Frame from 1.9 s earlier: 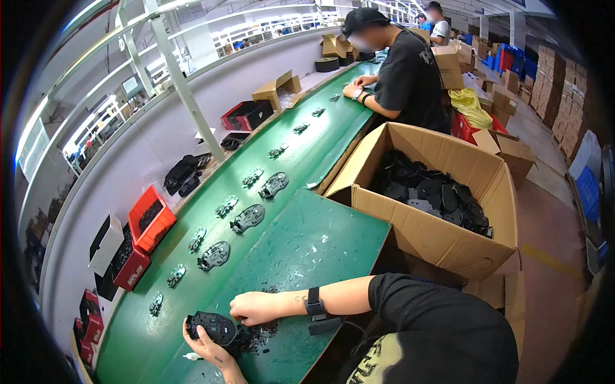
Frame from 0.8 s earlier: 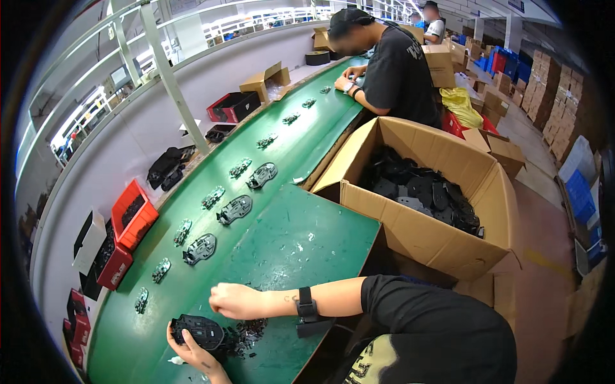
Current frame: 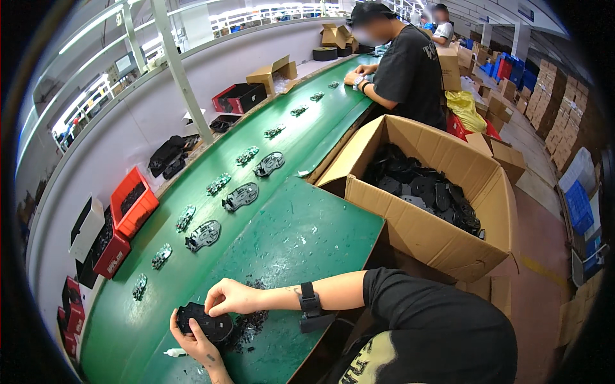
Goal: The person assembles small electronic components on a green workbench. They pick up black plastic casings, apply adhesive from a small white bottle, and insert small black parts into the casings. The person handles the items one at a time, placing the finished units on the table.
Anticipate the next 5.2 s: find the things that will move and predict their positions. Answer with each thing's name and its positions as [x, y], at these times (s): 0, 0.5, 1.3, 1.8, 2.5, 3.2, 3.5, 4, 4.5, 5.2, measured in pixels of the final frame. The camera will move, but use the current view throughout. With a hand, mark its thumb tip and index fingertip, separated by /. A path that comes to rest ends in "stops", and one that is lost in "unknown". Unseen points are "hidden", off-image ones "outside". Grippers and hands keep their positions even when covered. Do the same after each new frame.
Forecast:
black plastic mouse casing: [205, 323] [210, 321] [193, 276] [197, 260] stops
left hand: [190, 320]/[176, 309] [196, 318]/[181, 308] [184, 281]/[172, 287] [259, 308]/[244, 288] [320, 351]/[321, 329] [318, 349]/[321, 330] [318, 348]/[322, 329] [316, 348]/[320, 331] stops
right hand: [213, 315]/[209, 311] [213, 315]/[204, 310] [218, 240]/[214, 236] [222, 236]/[217, 230] [415, 159]/[423, 167] [377, 172]/[379, 180] [381, 179]/[386, 183] [380, 169]/[386, 171] [377, 168]/[381, 168] [376, 175]/[382, 177]

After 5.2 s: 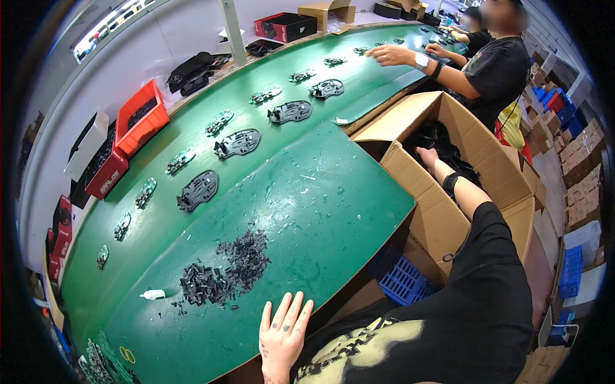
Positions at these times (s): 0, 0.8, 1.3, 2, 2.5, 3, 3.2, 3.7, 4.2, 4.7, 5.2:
bunch of black plastic casings: hidden [439, 155] [470, 160] [389, 216] [317, 243] [311, 332] [311, 334] [310, 362] [317, 294] [333, 316] [360, 274]
black plastic mouse casing: hidden hidden hidden hidden [256, 357] [215, 358] [198, 362] stops
black plastic mouse casing: hidden hidden hidden hidden hidden hidden hidden [273, 361] [236, 341] [229, 344] [229, 344]
left hand: [301, 320]/[310, 305] [299, 321]/[307, 306] [295, 323]/[305, 309] [318, 325]/[301, 288] [238, 360]/[231, 349] [206, 373]/[194, 369] [228, 367]/[217, 358] [285, 365]/[251, 345] [250, 350]/[226, 328] [296, 348]/[297, 338] [282, 335]/[266, 316]
right hand: [414, 148]/[418, 151] [428, 160]/[431, 156] [471, 156]/[470, 154] [417, 218]/[393, 194] [341, 243]/[312, 231] [316, 323]/[286, 303] [317, 324]/[285, 306] [319, 348]/[289, 336] [332, 286]/[305, 275] [345, 302]/[322, 290] [369, 274]/[355, 263]

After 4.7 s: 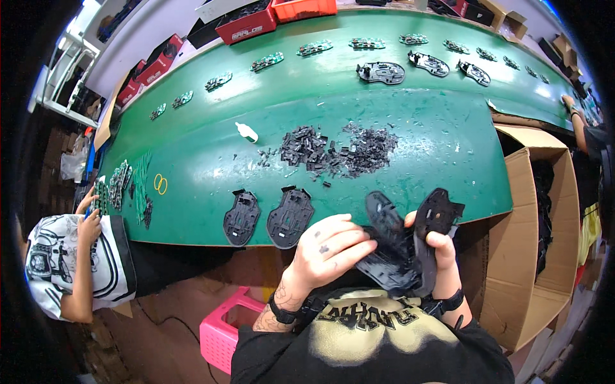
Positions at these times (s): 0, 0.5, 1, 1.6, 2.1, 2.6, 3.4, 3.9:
bunch of black plastic casings: [411, 245] [446, 228] [450, 256] [488, 186] [490, 180] [483, 211] hidden hidden
black plastic mouse casing: hidden [352, 216] [339, 214] stops
black plastic mouse casing: hidden hidden [430, 258] [400, 202] [382, 208] stops
black plastic mouse casing: hidden hidden hidden hidden [442, 185] [434, 193] [421, 195] [421, 195]
black plastic mouse casing: hidden hidden hidden hidden [468, 189] [465, 187] [459, 182] [454, 195]
black plastic mouse casing: hidden hidden hidden hidden [509, 167] [481, 212] [486, 186] [482, 179]
left hand: [357, 255]/[372, 243] [343, 240]/[346, 211] [404, 270]/[412, 267] [400, 249]/[423, 239] [424, 228]/[439, 201] [430, 230]/[437, 206] [457, 238]/[475, 211] [251, 141]/[234, 125]
right hand: [429, 239]/[410, 219] [456, 231]/[446, 217] [468, 246]/[437, 228] [486, 184]/[482, 174] [497, 164]/[493, 158] [490, 207]/[504, 195] [497, 194]/[497, 198] [489, 188]/[487, 183]

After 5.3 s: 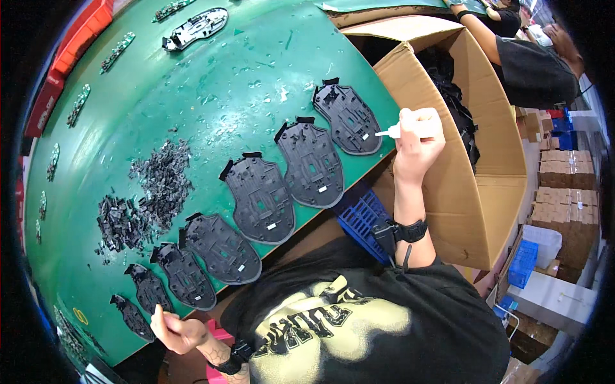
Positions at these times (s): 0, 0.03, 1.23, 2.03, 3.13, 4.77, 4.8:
small white glue bottle: [396, 132] [395, 132] [375, 184] [372, 187] [315, 213] [257, 262] [253, 271]
left hand: [162, 316]/[152, 305] [162, 316]/[152, 305] [167, 309]/[160, 300] [168, 309]/[162, 299] [175, 310]/[172, 301] [250, 325]/[253, 312] [246, 328]/[251, 316]
right hand: [400, 111]/[404, 129] [398, 112]/[401, 129] [350, 170]/[363, 185] [349, 177]/[361, 182] [282, 216]/[304, 201] [235, 274]/[245, 256] [231, 283]/[239, 263]

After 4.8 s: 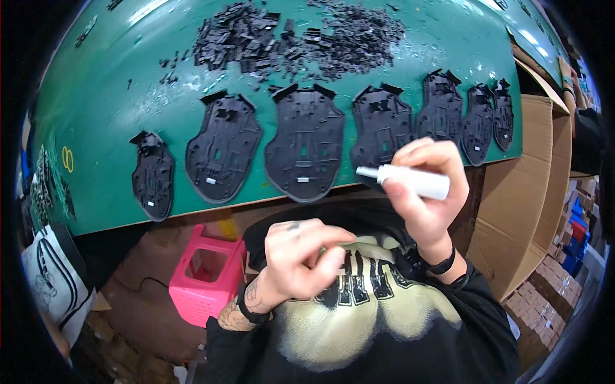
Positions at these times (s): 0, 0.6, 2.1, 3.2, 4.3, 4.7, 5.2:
small white glue bottle: [412, 181] [356, 181] [237, 200] [166, 216] [158, 218] [159, 210] [127, 77]
left hand: [333, 248]/[345, 236] [308, 189]/[336, 210] [245, 213]/[238, 188] [203, 209]/[179, 206] [204, 209]/[180, 204] [189, 235]/[175, 228] [180, 175]/[137, 151]
right hand: [377, 183]/[406, 164] [322, 172]/[354, 167] [245, 204]/[240, 180] [189, 217]/[165, 199] [179, 216]/[158, 199] [185, 210]/[165, 192] [162, 75]/[136, 56]

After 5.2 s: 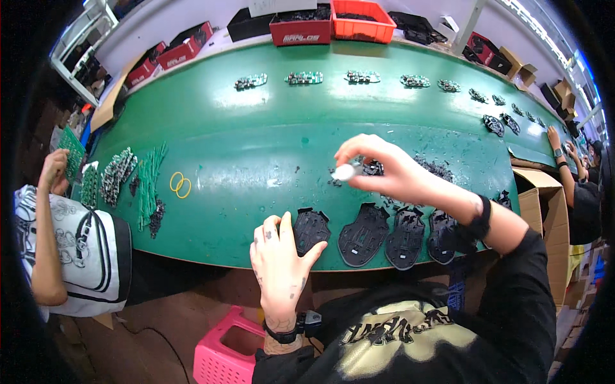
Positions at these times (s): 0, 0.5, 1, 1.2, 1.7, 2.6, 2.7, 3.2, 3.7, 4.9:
black plastic mouse casing: [311, 231] [306, 244] [329, 206] [338, 229] [346, 240] [417, 224] [417, 224] [416, 226] [417, 229] [382, 236]
small white glue bottle: [344, 173] [313, 155] stops
left hand: [316, 244]/[288, 216] [315, 245]/[301, 234] [321, 189]/[323, 169] [331, 216]/[332, 196] [339, 237]/[332, 220] [415, 218]/[399, 192] [415, 219]/[399, 193] [413, 222]/[396, 197] [414, 225]/[398, 200] [379, 230]/[369, 210]
right hand: [355, 181]/[342, 162] [326, 162]/[310, 138] [352, 159]/[348, 158] [351, 161]/[351, 159] [420, 187]/[409, 185] [444, 241]/[444, 232] [445, 241]/[445, 232] [444, 241]/[445, 233] [444, 244]/[446, 236] [415, 188]/[412, 178]

